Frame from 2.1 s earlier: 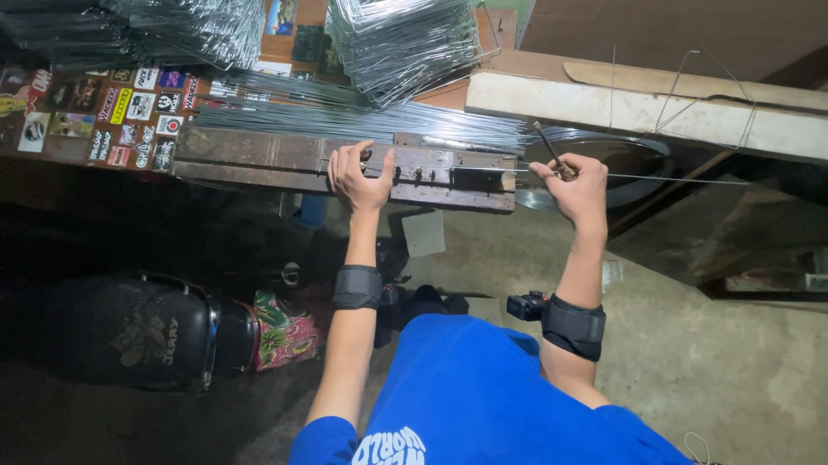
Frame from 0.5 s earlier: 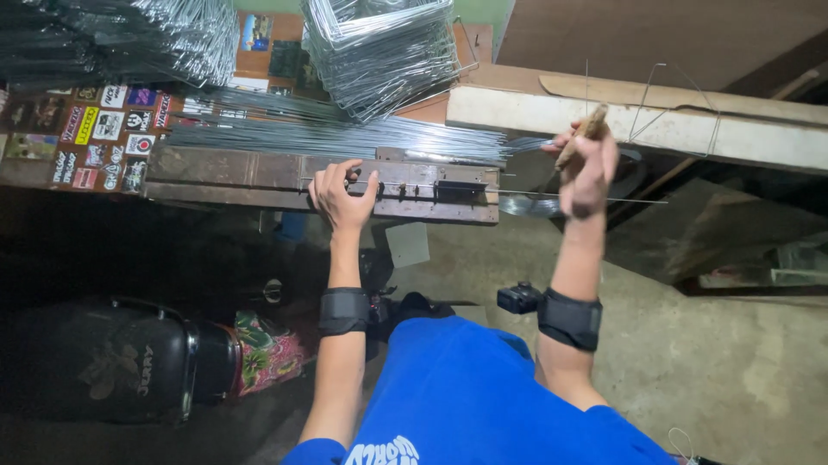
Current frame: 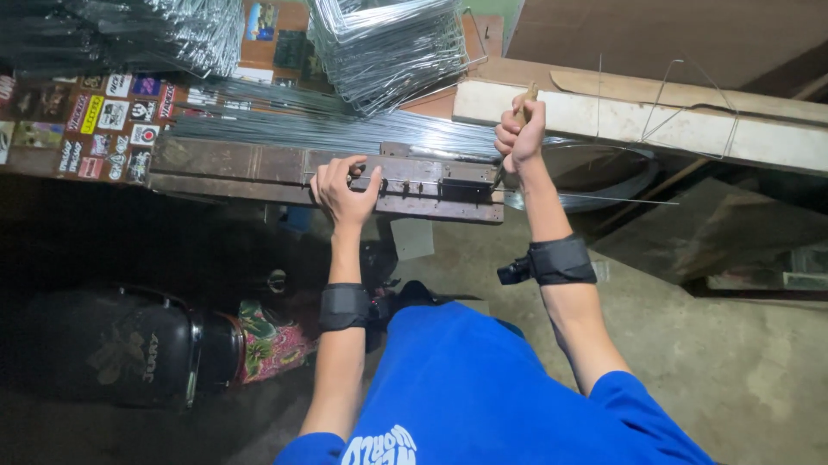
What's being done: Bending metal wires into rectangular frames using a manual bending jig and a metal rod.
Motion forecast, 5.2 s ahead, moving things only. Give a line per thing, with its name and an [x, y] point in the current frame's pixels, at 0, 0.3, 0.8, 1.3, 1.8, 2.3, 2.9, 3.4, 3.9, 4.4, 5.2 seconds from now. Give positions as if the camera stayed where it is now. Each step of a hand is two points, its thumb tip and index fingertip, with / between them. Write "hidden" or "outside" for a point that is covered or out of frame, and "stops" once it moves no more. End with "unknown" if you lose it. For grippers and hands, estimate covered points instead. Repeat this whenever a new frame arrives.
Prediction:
metal bending rod with wooden handle: [514, 137] [509, 138] [517, 143] [530, 169] [543, 184] [539, 198] [538, 201] [537, 200] [535, 205] [535, 207] [528, 226]
right hand: [529, 98]/[517, 108] [526, 96]/[512, 109] [543, 105]/[528, 116] [580, 142]/[557, 152] [600, 179]/[567, 181] [596, 208]/[561, 203] [593, 215]/[558, 211] [594, 213]/[557, 211] [592, 219]/[556, 218] [587, 220]/[556, 214] [580, 192]/[554, 205]

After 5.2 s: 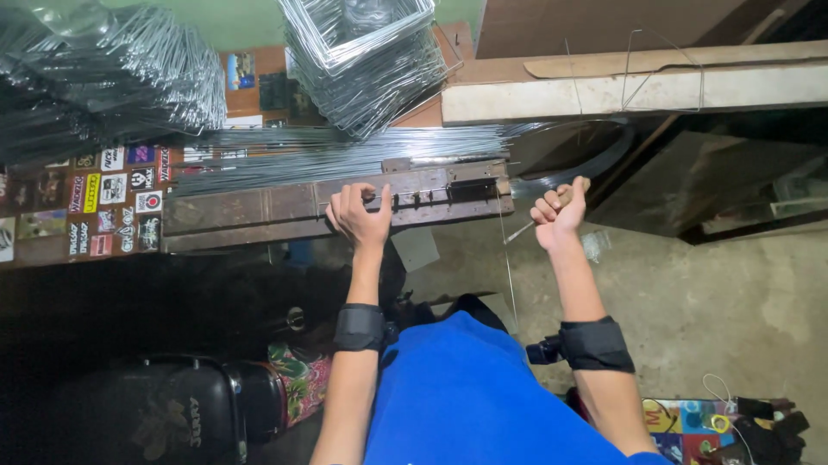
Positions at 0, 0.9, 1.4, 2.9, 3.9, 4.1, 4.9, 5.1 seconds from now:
metal bending rod with wooden handle: [542, 217] [528, 237] [518, 203] [500, 203] [543, 198] [564, 191] [518, 140] [507, 139]
thin metal wire: [498, 190] [504, 190] [442, 207] [436, 194] [435, 198] [429, 198] [432, 202] [433, 203]
left hand: [388, 189]/[372, 194] [389, 183]/[382, 182] [421, 202]/[419, 174] [433, 197]/[431, 189] [427, 194]/[425, 188] [426, 195]/[425, 190] [430, 200]/[436, 188] [431, 199]/[436, 192]
right hand: [584, 175]/[562, 192] [510, 240]/[510, 232] [532, 209]/[520, 192] [501, 206]/[497, 189] [525, 187]/[528, 182] [549, 173]/[543, 177] [536, 77]/[521, 115] [514, 77]/[505, 116]

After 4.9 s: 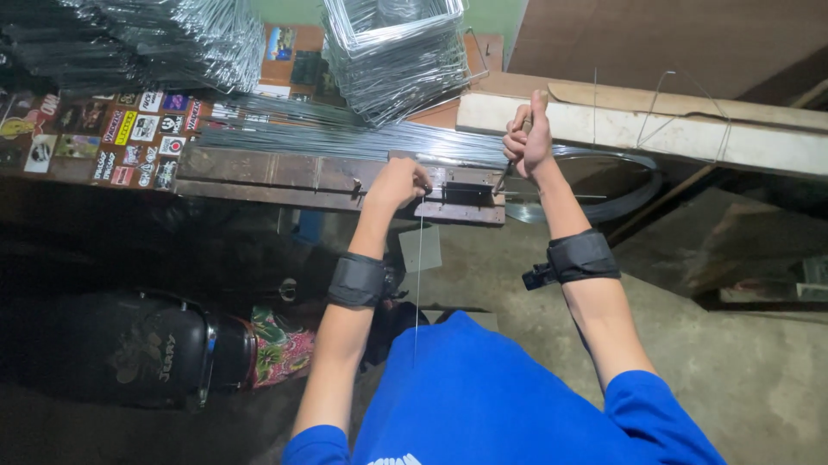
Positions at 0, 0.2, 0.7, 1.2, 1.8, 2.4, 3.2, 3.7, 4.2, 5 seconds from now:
metal bending rod with wooden handle: [515, 150] [506, 147] [514, 155] [518, 159] [536, 175] [540, 191] [535, 216] [532, 219] [550, 224] [509, 274]
right hand: [542, 90]/[522, 126] [522, 87]/[508, 124] [542, 100]/[524, 130] [560, 107]/[535, 130] [584, 155]/[553, 163] [591, 182]/[560, 184] [582, 223]/[551, 217] [577, 228]/[547, 221] [590, 217]/[558, 222] [482, 259]/[482, 252]

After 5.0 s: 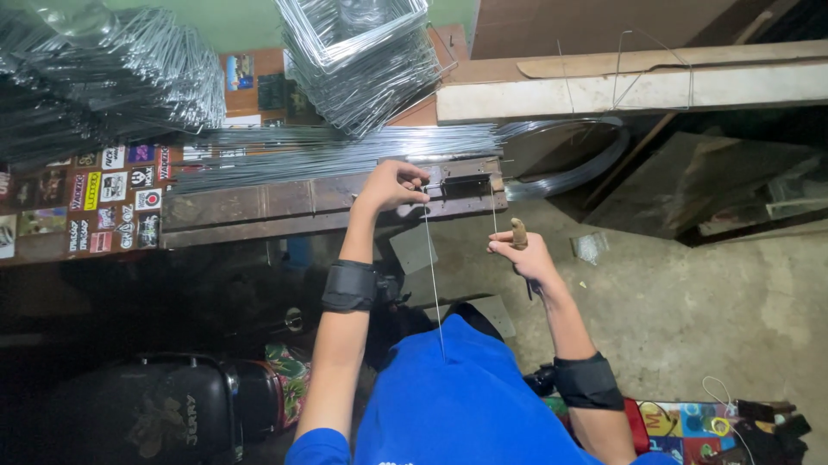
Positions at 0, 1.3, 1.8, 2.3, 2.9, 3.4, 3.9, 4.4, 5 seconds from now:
metal bending rod with wooden handle: [523, 253] [483, 193] [487, 187] [465, 187] [478, 188] [481, 196] [497, 177] [511, 135] [497, 131]
thin metal wire: [426, 196] [388, 223] [378, 225] [385, 222] [387, 229] [394, 254] [391, 259] stops
left hand: [425, 203]/[426, 178] [380, 216]/[380, 218] [391, 219]/[375, 211] [385, 206]/[383, 188] [391, 199]/[385, 194] [405, 214]/[397, 197] [401, 204]/[393, 198] [397, 200]/[393, 193] [382, 202]/[396, 195]
right hand: [494, 245]/[491, 238] [470, 184]/[469, 176] [490, 186]/[472, 172] [473, 190]/[455, 170] [488, 195]/[468, 172] [495, 207]/[473, 162] [483, 188]/[481, 165] [524, 87]/[513, 119] [505, 80]/[496, 112]

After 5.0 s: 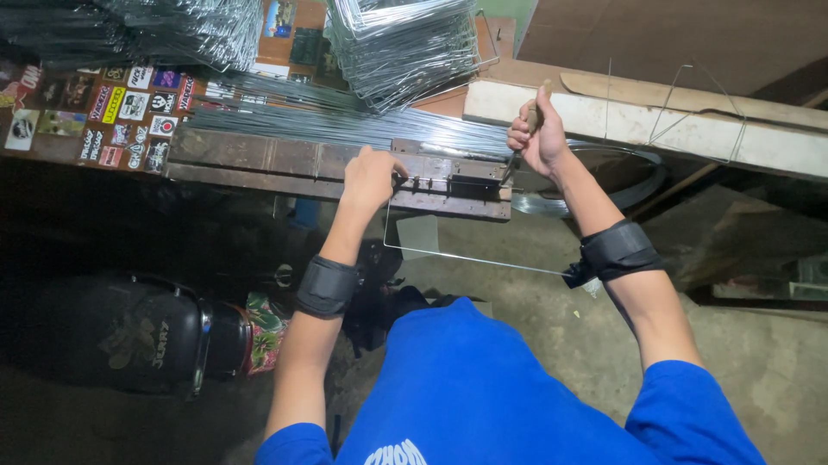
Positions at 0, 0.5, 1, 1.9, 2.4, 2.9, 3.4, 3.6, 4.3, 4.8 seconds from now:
metal bending rod with wooden handle: [524, 136] [512, 133] [514, 135] [543, 163] [548, 165] [544, 157] [549, 162] [553, 168] [550, 187] [550, 202]
right hand: [545, 84]/[528, 116] [515, 87]/[509, 117] [519, 92]/[510, 115] [567, 132]/[560, 144] [571, 142]/[562, 147] [543, 145]/[564, 111] [544, 174]/[597, 147] [547, 181]/[590, 152] [540, 189]/[567, 186] [537, 201]/[563, 206]

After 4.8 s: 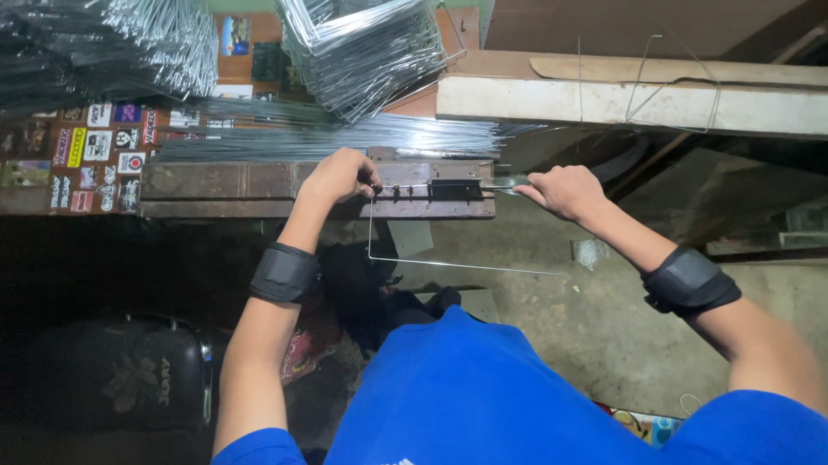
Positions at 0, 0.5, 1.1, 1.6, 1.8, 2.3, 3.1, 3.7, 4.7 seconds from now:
metal bending rod with wooden handle: [530, 189] [530, 189] [529, 208] [527, 205] [534, 203] [520, 254] [510, 198] [539, 159] [511, 180]
thin metal wire: [370, 256] [376, 258] [377, 260] [374, 261] [374, 260] [376, 258] [384, 250] [363, 194] [359, 180]
left hand: [370, 194]/[377, 178] [372, 195]/[376, 180] [374, 199]/[377, 182] [373, 199]/[376, 184] [373, 199]/[376, 183] [373, 199]/[379, 184] [372, 193]/[379, 184] [345, 158]/[361, 156] [355, 188]/[363, 170]
right hand: [517, 189]/[543, 192] [519, 190]/[546, 189] [516, 207]/[533, 219] [516, 206]/[538, 212] [523, 205]/[547, 204] [531, 265]/[520, 252] [522, 202]/[512, 190] [536, 165]/[526, 150] [528, 196]/[507, 172]

